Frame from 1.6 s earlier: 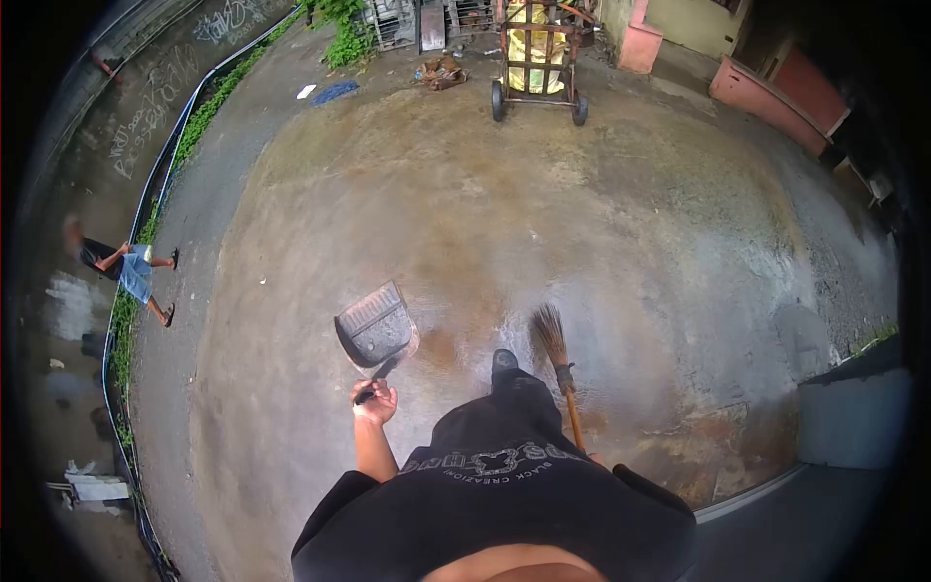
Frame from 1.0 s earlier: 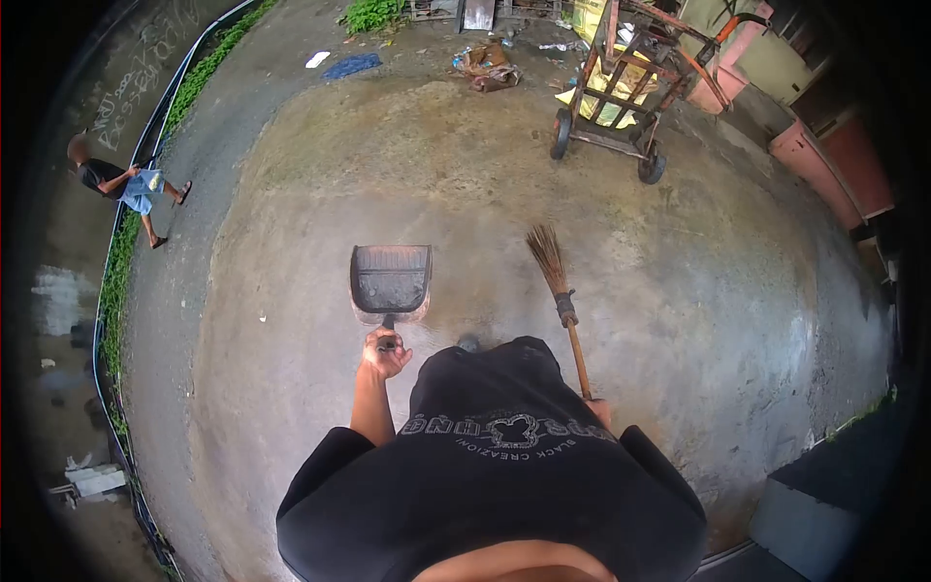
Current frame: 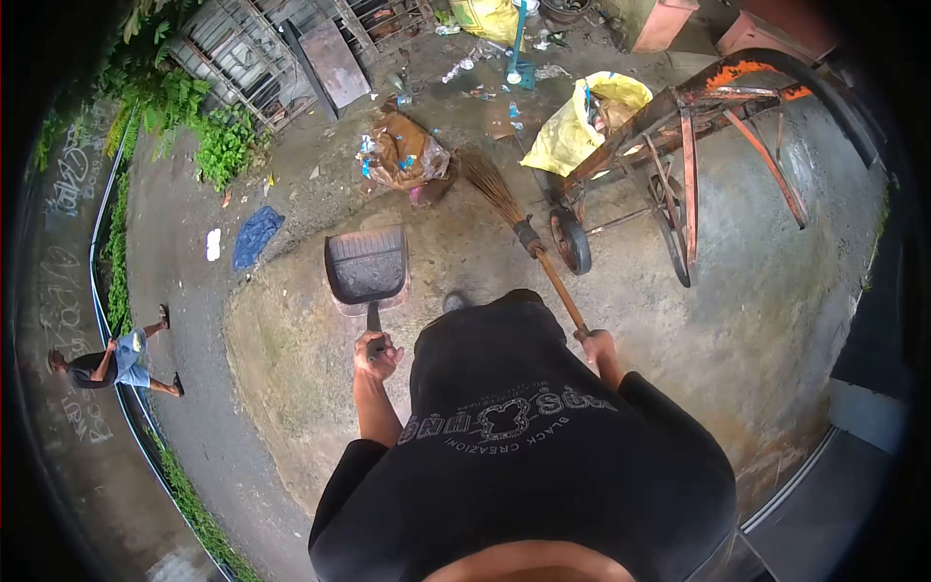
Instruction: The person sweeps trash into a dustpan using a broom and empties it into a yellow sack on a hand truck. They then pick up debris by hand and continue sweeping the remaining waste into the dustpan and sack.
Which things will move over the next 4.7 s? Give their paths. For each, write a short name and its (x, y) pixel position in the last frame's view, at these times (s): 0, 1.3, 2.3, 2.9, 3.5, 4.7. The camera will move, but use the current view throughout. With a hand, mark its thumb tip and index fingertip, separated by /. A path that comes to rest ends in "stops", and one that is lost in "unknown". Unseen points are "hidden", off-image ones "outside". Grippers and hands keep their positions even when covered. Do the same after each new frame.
dark long-handled dustpan: (367, 269) (427, 17) outside outside (432, 1) outside
stick broom with wooden handle: (528, 237) (555, 39) outside outside (528, 5) (647, 25)
teal dustpan: (519, 74) (519, 74) (519, 74) (519, 74) (521, 66) (611, 56)
left hand: (377, 328)/(381, 335) (401, 33)/(407, 35) (427, 8)/(434, 9) (429, 12)/(436, 12) (431, 14)/(438, 14) outside
right hand: (575, 334)/(587, 343) (544, 76)/(550, 89) outside outside/(544, 4) (525, 7)/(528, 8) (660, 25)/(660, 30)

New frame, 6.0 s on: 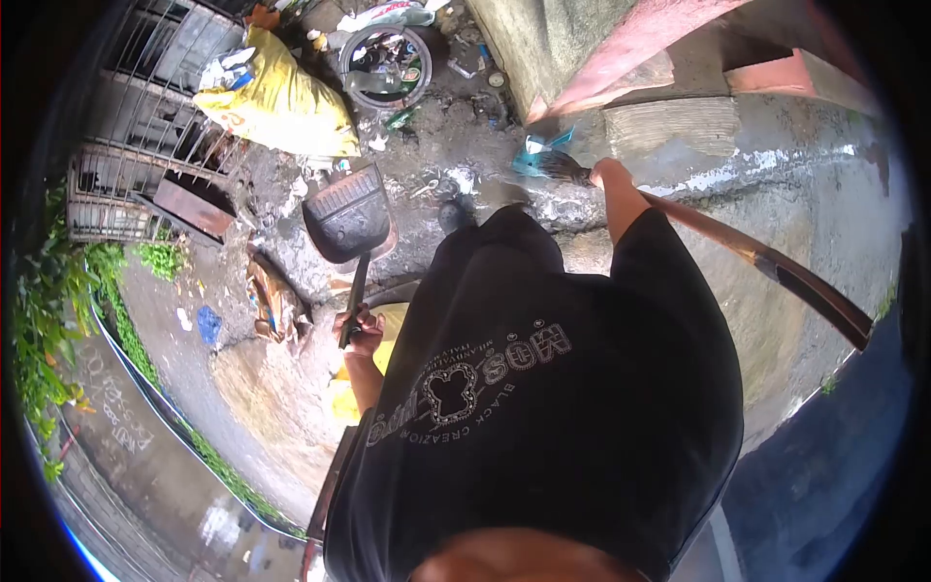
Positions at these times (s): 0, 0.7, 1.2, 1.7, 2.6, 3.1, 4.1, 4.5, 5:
dark long-handled dustpan: (348, 215) (351, 249) (327, 242) (337, 245) (337, 252) (340, 252) (387, 233) (385, 232) (367, 245)
stick broom with wooden handle: (580, 175) (555, 222) (529, 236) (547, 228) (537, 221) (519, 244) (487, 202) (450, 220) (418, 248)
white cup: (534, 145) (531, 151) (531, 151) (531, 151) (531, 151) (502, 145) (459, 178) (396, 203) (382, 216)
white plastic spoon: hidden (425, 190) (425, 190) (425, 190) (425, 190) (425, 190) (425, 190) (425, 190) (406, 216)
left hand: (345, 308)/(358, 303) (345, 335)/(359, 331) (321, 319)/(333, 317) (326, 329)/(338, 326) (327, 343)/(340, 340) (335, 325)/(347, 323) (378, 276)/(388, 277) (387, 268)/(386, 262) (381, 255)/(378, 260)
right hand: (596, 177)/(601, 173) (562, 233)/(562, 244) (542, 263)/(542, 276) (550, 258)/(546, 266) (541, 248)/(537, 257) (538, 288)/(536, 294) (515, 241)/(515, 244) (482, 259)/(487, 257) (454, 266)/(455, 266)

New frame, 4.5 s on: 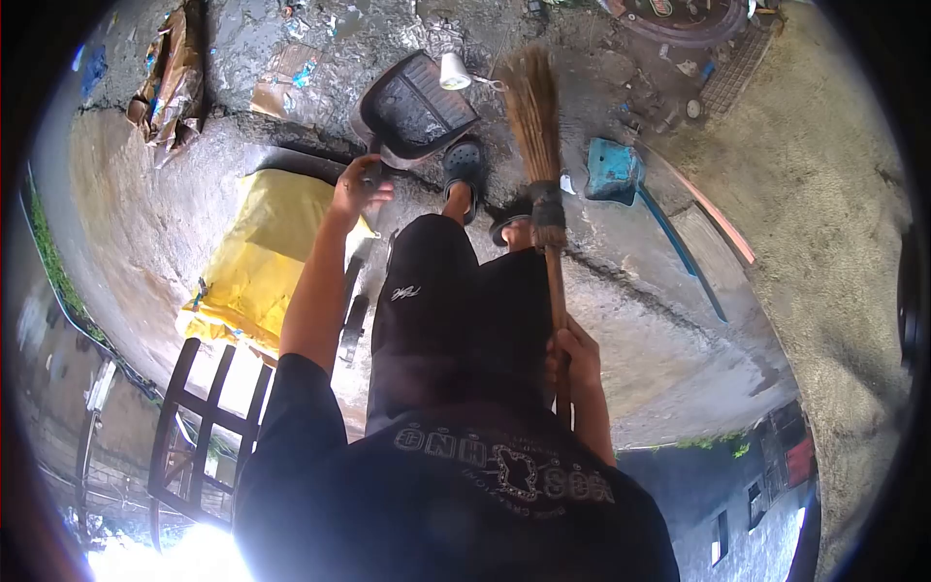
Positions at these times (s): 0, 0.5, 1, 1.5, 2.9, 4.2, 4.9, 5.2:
dark long-handled dustpan: (416, 108) (374, 105) (388, 89) (392, 75) (287, 60) (319, 29) (300, 50) (299, 59)
stick broom with wooden handle: (547, 211) (459, 188) (549, 42) (519, 86) (389, 91) outside outside outside
white cup: (454, 71) (412, 65) (406, 63) (397, 83) (343, 58) (347, 46) (347, 53) (351, 56)
white plastic spoon: (487, 83) (436, 88) (385, 97) hidden hidden hidden hidden hidden
left hand: (378, 168)/(377, 151) (387, 143)/(370, 140) (354, 153)/(350, 150) (352, 137)/(352, 136) (287, 99)/(284, 93) (313, 62)/(310, 58) (307, 79)/(305, 73) (320, 79)/(315, 70)
right hand: (561, 324)/(555, 309) (506, 282)/(501, 273) (614, 153)/(616, 118) (640, 170)/(621, 138) (444, 201)/(454, 159) unknown

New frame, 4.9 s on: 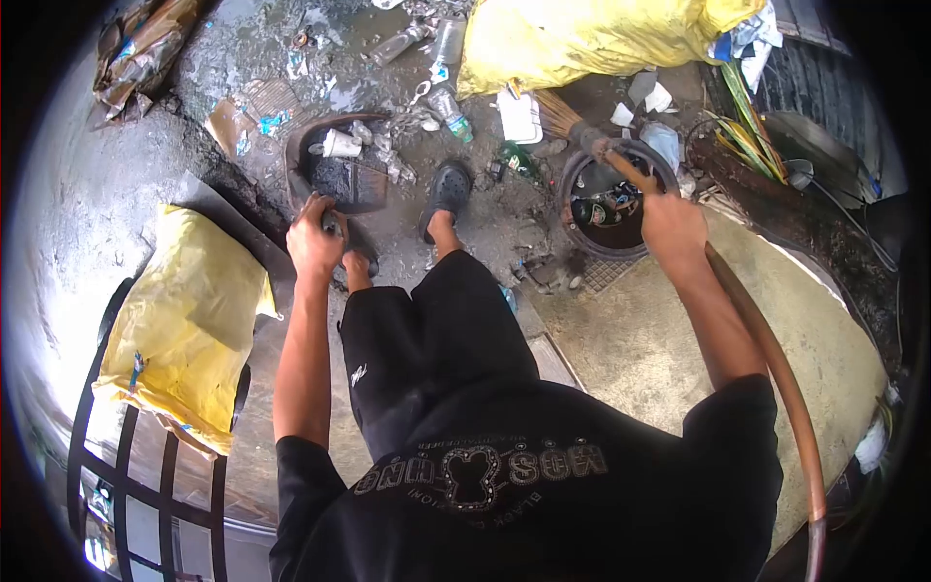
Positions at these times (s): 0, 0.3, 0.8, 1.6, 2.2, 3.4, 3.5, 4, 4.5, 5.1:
dark long-handled dustpan: (339, 164) (339, 165) (337, 169) (339, 169) (321, 172) (337, 152) (333, 155) (333, 156) (319, 161) (327, 156)
stick broom with wooden handle: (589, 140) (506, 181) (551, 226) (464, 225) (438, 270) (459, 125) (466, 135) (486, 85) (410, 218) (439, 211)
white cup: (342, 144) (341, 144) (333, 144) (315, 159) (313, 167) (307, 166) (307, 165) (303, 163) stops
white foam tray: (519, 115) (496, 130) (445, 167) (364, 193) (335, 205) (317, 155) (318, 154) (318, 163) (310, 177) (313, 174)
plastic bottle with green label: (451, 113) (415, 146) (359, 154) (359, 145) (342, 140) (323, 78) (309, 82) (345, 91) (342, 109) (340, 126)
small clear bottle: (399, 44) (399, 44) (399, 44) (399, 44) (399, 44) (399, 44) (399, 44) (399, 44) (387, 124) (374, 134)
long crumpled white plastic strip: outside outside outside outside outside outside outside outside (356, 63) (392, 65)
left hand: (334, 208)/(331, 197) (344, 214)/(339, 195) (313, 223)/(311, 213) (297, 255)/(296, 246) (271, 260)/(270, 247) (307, 211)/(304, 204) (302, 215)/(298, 207) (308, 214)/(304, 207) (299, 215)/(294, 206) (301, 218)/(293, 205)
right hand: (663, 206)/(664, 190) (605, 285)/(602, 245) (587, 340)/(593, 315) (486, 322)/(496, 289) (457, 371)/(463, 335) (568, 214)/(547, 157) (589, 219)/(563, 159) (561, 186)/(551, 127) (485, 338)/(479, 275) (498, 322)/(498, 261)

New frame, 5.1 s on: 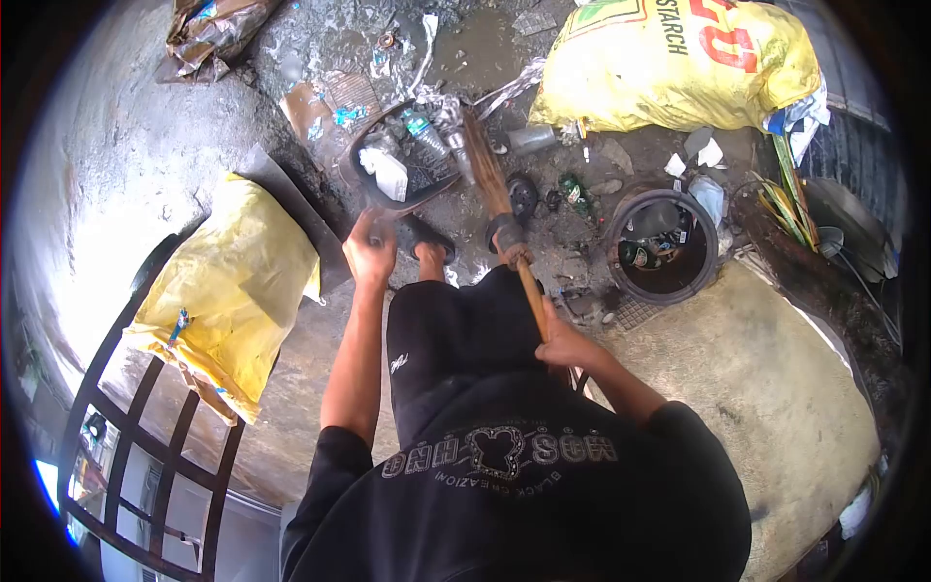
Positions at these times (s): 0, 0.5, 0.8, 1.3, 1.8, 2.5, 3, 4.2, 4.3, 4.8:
stick broom with wooden handle: (508, 236) (551, 221) (554, 189) (489, 249) (582, 192) (607, 257) (606, 228) (600, 281) (602, 282) (609, 268)
plastic bottle with green label: (425, 137) (402, 138) (402, 134) (390, 151) (395, 145) (400, 146) (400, 146) hidden hidden hidden
small clear bottle: (460, 153) (422, 183) (446, 166) (422, 198) (438, 185) hidden hidden (440, 166) stops
long crumpled white plastic strip: (495, 96) (514, 89) (455, 110) (476, 96) (457, 105) (470, 84) (473, 95) (392, 110) (379, 115) (417, 108)
left hand: (382, 218)/(376, 204) (385, 218)/(376, 201) (388, 219)/(380, 205) (382, 223)/(373, 208) (395, 216)/(361, 204) (514, 57)/(507, 52) (534, 72)/(530, 76) (388, 133)/(380, 134) (386, 138)/(380, 139) (430, 118)/(420, 119)
right hand: (545, 345)/(552, 290) (593, 347)/(596, 294) (575, 288)/(585, 238) (542, 359)/(541, 304) (604, 311)/(614, 262) (616, 337)/(617, 325) (532, 159)/(533, 155) (599, 350)/(604, 344) (604, 358)/(609, 352) (583, 279)/(588, 274)

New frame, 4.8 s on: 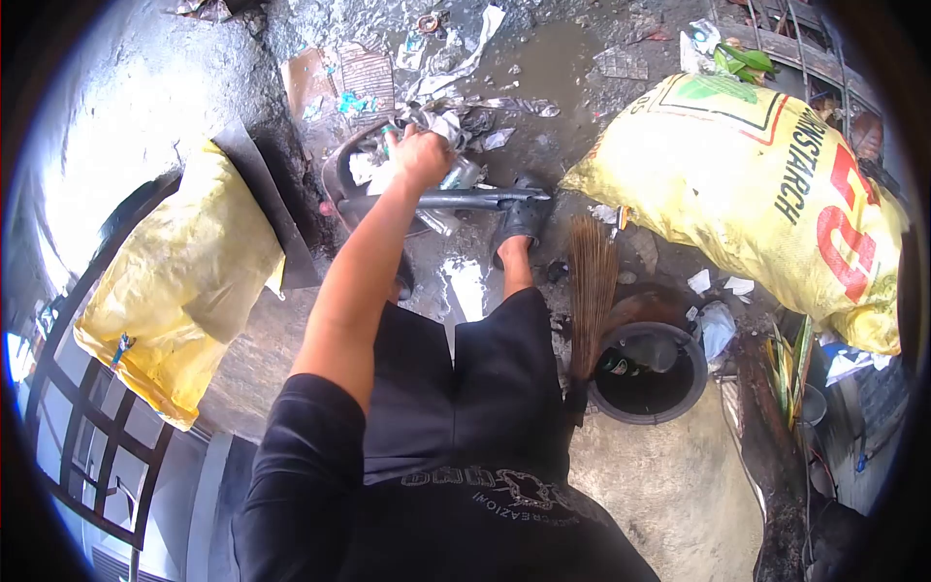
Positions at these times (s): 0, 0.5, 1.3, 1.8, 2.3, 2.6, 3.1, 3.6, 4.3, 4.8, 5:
dark long-handled dustpan: (381, 178) (381, 178) (384, 203) (396, 245) (392, 264) (361, 302) (258, 448) (170, 510) (158, 445) (146, 453) (147, 450)
stick broom with wooden handle: (576, 400) (587, 396) (636, 293) (535, 292) (534, 374) (534, 384) outside hidden (193, 558) (216, 561) (227, 573)
white cup: (364, 166) (364, 166) (356, 200) (372, 253) (381, 281) (345, 305) (253, 445) (187, 518) (159, 445) (142, 448) (143, 446)
white foam tray: (383, 180) (383, 180) (391, 216) (406, 255) (398, 284) (372, 310) (261, 456) (178, 517) (158, 448) (146, 456) (148, 454)
plastic bottle with green label: hidden hidden (353, 179) (366, 221) (377, 254) (312, 294) (196, 507) outside (125, 510) (113, 519) (112, 516)
small clear bottle: (436, 220) (429, 227) (414, 241) (430, 257) (394, 315) (373, 350) (269, 563) outside (157, 518) (152, 538) (154, 533)
long crumpled white plastic strip: (436, 125) (425, 137) (425, 137) (421, 170) (443, 191) (408, 205) (229, 256) (106, 404) (144, 329) (134, 320) (137, 322)
left hand: (442, 156)/(430, 151) (473, 228)/(467, 157) (307, 294)/(309, 299) (397, 326)/(392, 334) (394, 323)/(385, 329) (309, 424)/(310, 420) outside outside (157, 567)/(159, 564) (135, 568)/(141, 565) (138, 571)/(144, 569)
right hand: (544, 401)/(552, 396) (552, 358)/(560, 354) (615, 435)/(628, 428) (609, 409)/(614, 386) (600, 488)/(603, 468) (610, 512)/(612, 492) unknown

